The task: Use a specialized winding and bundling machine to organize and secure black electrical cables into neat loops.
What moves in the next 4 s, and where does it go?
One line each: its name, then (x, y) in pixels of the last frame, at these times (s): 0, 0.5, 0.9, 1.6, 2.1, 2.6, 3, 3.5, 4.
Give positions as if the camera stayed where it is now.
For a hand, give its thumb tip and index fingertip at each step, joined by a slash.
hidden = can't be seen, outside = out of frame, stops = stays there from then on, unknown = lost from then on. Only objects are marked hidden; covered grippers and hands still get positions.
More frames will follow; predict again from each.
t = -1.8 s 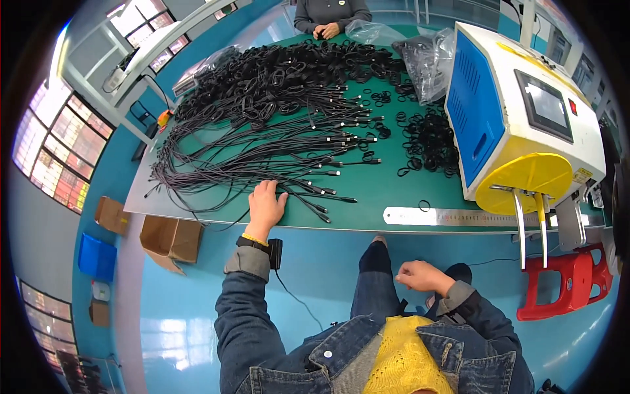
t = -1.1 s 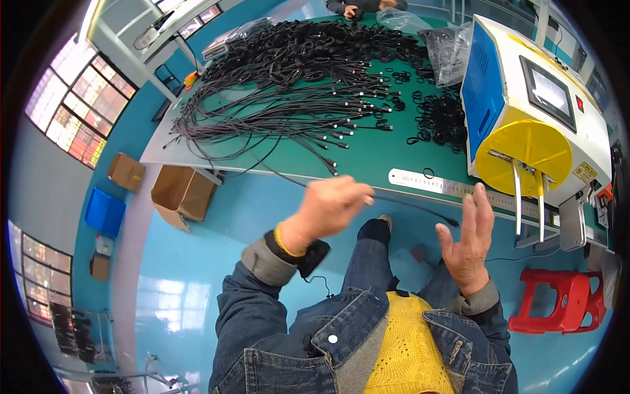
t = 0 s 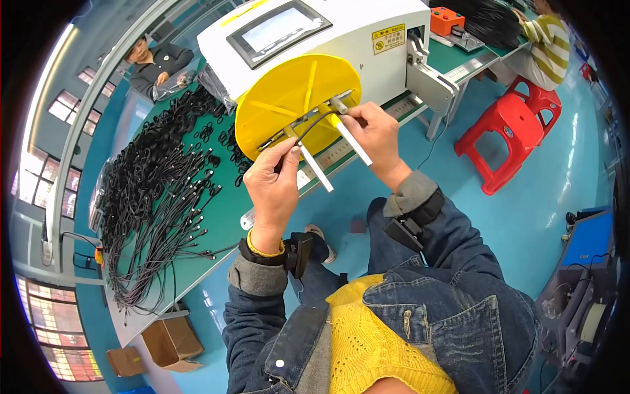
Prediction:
black cable: (300, 135) (298, 133) (304, 137) (315, 137) (335, 126) (329, 133) (326, 135) (331, 139) (332, 137)
left hand: (294, 148)/(292, 138) (290, 151)/(287, 140) (289, 165)/(284, 150) (306, 161)/(301, 143) (341, 152)/(341, 136) (348, 168)/(333, 150) (317, 158)/(314, 146) (319, 162)/(317, 152) (314, 167)/(313, 156)
right hand: (343, 117)/(348, 113) (379, 177)/(385, 181) (376, 199)/(383, 205) (369, 185)/(374, 191) (348, 151)/(348, 145) (345, 144)/(344, 143) (343, 158)/(341, 141) (345, 156)/(340, 140) (363, 137)/(356, 108)

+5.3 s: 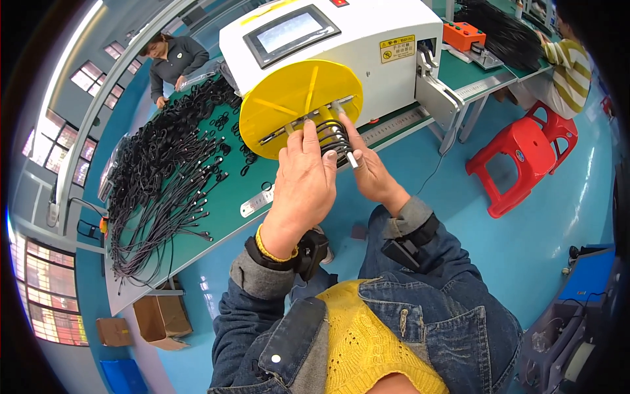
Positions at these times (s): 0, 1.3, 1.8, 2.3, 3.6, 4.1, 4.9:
black cable: (333, 140) (346, 168) (339, 206) (282, 251) (251, 258) (232, 253) (245, 255)
black rubber band: (267, 185) (267, 185) (267, 185) (267, 185) (267, 185) (264, 195) (281, 246)
left hand: (329, 154)/(307, 125) (339, 182)/(326, 181) (335, 219)/(322, 221) (282, 240)/(288, 242) (262, 258)/(262, 259) (241, 250)/(239, 247) (254, 250)/(254, 250)
right hand: (353, 152)/(344, 115) (340, 174)/(347, 159) (332, 208)/(339, 197) (284, 242)/(286, 234) (254, 217)/(254, 210) (247, 205)/(252, 204) (264, 254)/(265, 260)

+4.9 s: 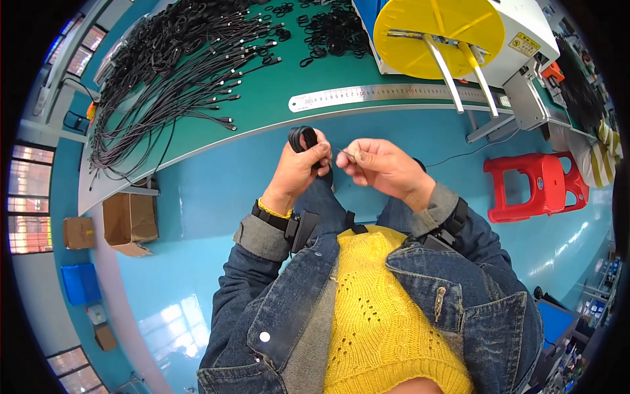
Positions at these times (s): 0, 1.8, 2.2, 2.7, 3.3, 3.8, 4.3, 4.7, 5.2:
black cable: (305, 146) (327, 196) hidden hidden hidden hidden hidden hidden hidden
black cable: hidden hidden hidden (163, 137) (220, 165) (514, 121) (479, 46) (476, 43) (493, 54)
left hand: (325, 142)/(322, 143) (343, 199)/(343, 197) (139, 66)/(144, 67) (181, 116)/(177, 115) (319, 168)/(327, 161) (498, 123)/(503, 115) (479, 50)/(478, 44) (457, 50)/(456, 42) (469, 69)/(475, 52)
right hand: (350, 150)/(344, 160) (307, 180)/(328, 171) (358, 196)/(366, 198) (360, 196)/(366, 197) (404, 170)/(408, 142) (528, 129)/(541, 118) (494, 64)/(496, 61) (492, 101)/(490, 100) (465, 148)/(463, 147)

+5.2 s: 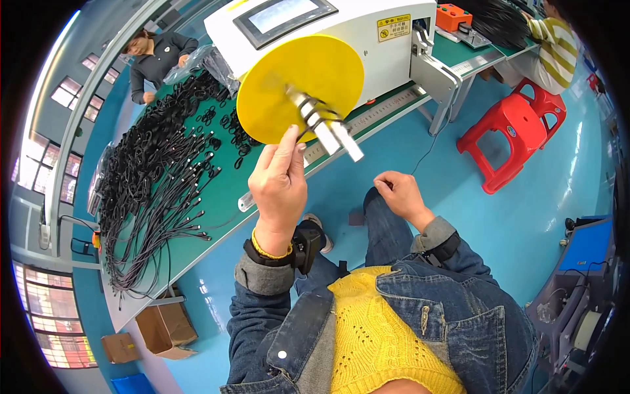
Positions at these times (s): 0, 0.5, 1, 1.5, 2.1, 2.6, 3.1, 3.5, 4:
black cable: (315, 113) (337, 123) (351, 112) (347, 115) (374, 158) (314, 237) (306, 251) (301, 254) (244, 259)
left hand: (301, 146)/(295, 130) (323, 148)/(320, 127) (348, 129)/(335, 102) (345, 130)/(315, 98) (373, 173)/(353, 169) (307, 212)/(322, 215) (312, 242)/(318, 252) (315, 256)/(317, 259) (259, 259)/(259, 257)
right hand: (378, 182)/(378, 181) (378, 161)/(377, 159) (358, 139)/(359, 123) (350, 138)/(349, 83) (373, 165)/(374, 139) (318, 220)/(318, 211) (310, 240)/(309, 227) (303, 247)/(301, 236) (236, 214)/(227, 210)

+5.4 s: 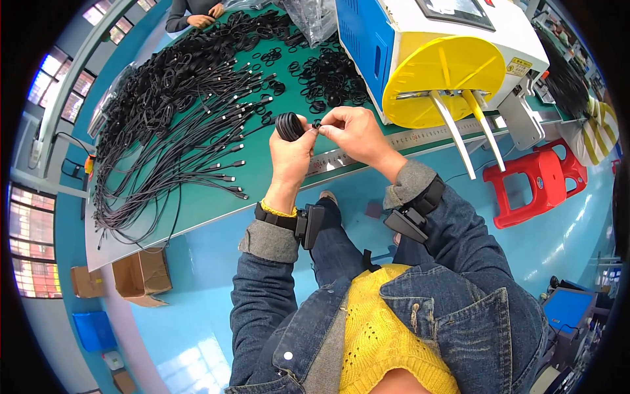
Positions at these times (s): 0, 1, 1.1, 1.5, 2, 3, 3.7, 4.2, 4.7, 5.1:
black cable: (290, 128) (345, 191) (343, 201) (367, 214) (381, 230) (377, 215) (369, 215) (355, 235) hidden hidden
black rubber band: (317, 125) (368, 195) (373, 209) (396, 207) (400, 208) hidden hidden hidden hidden hidden
left hand: (315, 130)/(306, 123) (368, 201)/(363, 194) (366, 209)/(360, 203) (387, 226)/(381, 219) (395, 249)/(391, 239) (380, 222)/(374, 217) (380, 223)/(374, 209) (367, 236)/(362, 238) (162, 154)/(165, 152) (179, 189)/(178, 182)
right hand: (321, 128)/(324, 127) (373, 198)/(372, 201) (379, 207)/(376, 209) (402, 215)/(387, 205) (411, 226)/(388, 201) (367, 219)/(381, 210) (368, 194)/(378, 199) (348, 233)/(361, 223) (378, 254)/(385, 246) (379, 242)/(383, 234)

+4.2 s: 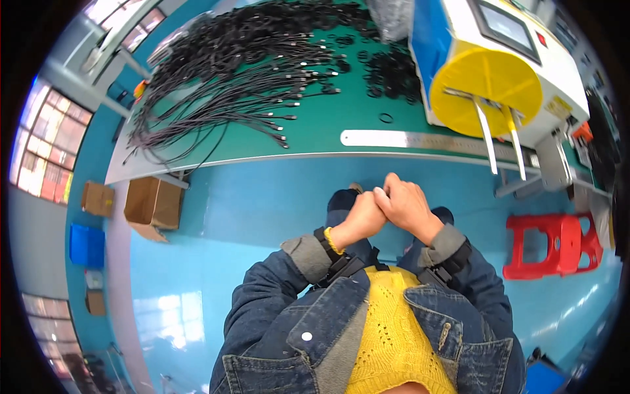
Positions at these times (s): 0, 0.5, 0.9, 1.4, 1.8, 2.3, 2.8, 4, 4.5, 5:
black cable: hidden hidden (222, 116) (371, 146) (405, 142) (508, 102) (504, 100) (536, 133) (528, 136) (530, 146)
left hand: (390, 209)/(384, 210) (231, 77)/(233, 79) (231, 117)/(233, 111) (349, 138)/(364, 127) (504, 177)/(526, 164) (506, 106)/(507, 100) (491, 110)/(495, 99) (530, 145)/(540, 131) (521, 144)/(518, 104) (526, 151)/(525, 136)
right hand: (374, 194)/(388, 191) (395, 229)/(402, 226) (398, 217)/(404, 214) (466, 198)/(477, 176) (536, 188)/(547, 175) (522, 123)/(524, 121) (505, 169)/(505, 173) (532, 163)/(532, 162) (525, 155)/(538, 113) (521, 149)/(536, 137)

